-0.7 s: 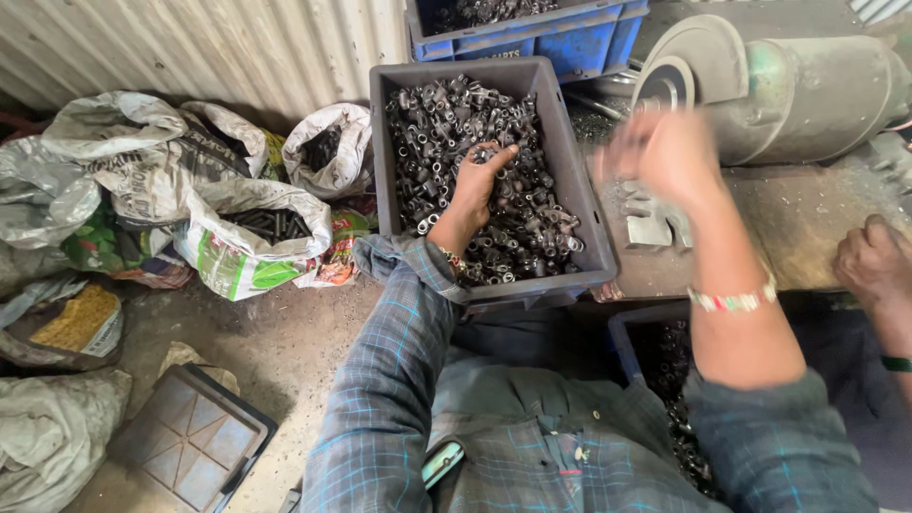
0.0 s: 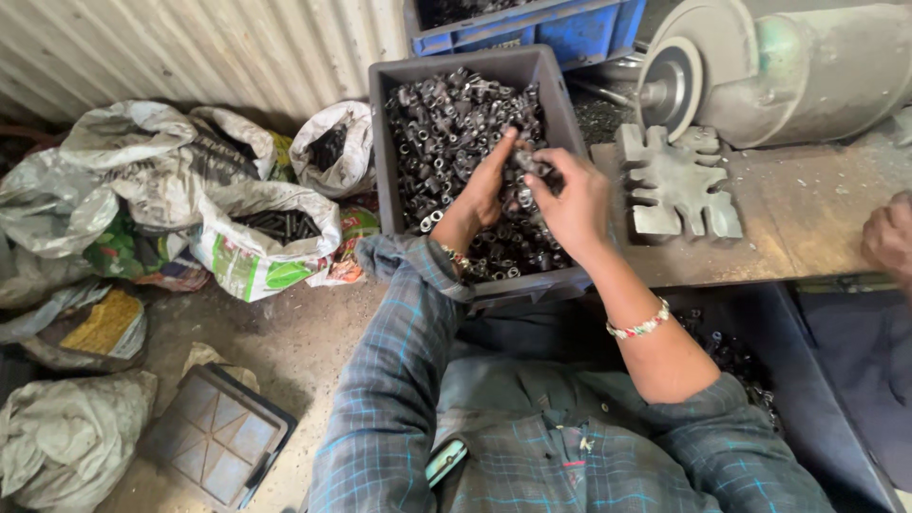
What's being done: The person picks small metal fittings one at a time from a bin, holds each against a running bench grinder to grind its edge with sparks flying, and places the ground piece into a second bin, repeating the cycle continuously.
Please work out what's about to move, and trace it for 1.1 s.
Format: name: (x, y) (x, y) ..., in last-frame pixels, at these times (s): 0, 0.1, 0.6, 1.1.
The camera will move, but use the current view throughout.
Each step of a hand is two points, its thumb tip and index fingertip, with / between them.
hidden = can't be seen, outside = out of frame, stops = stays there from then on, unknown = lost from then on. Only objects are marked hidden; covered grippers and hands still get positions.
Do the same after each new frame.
small dark metal fitting: (533, 164) (587, 165) (712, 176) (701, 140)
right hand: (527, 178)/(538, 157) (576, 179)/(589, 157) (682, 180)/(704, 167) (671, 140)/(697, 143)

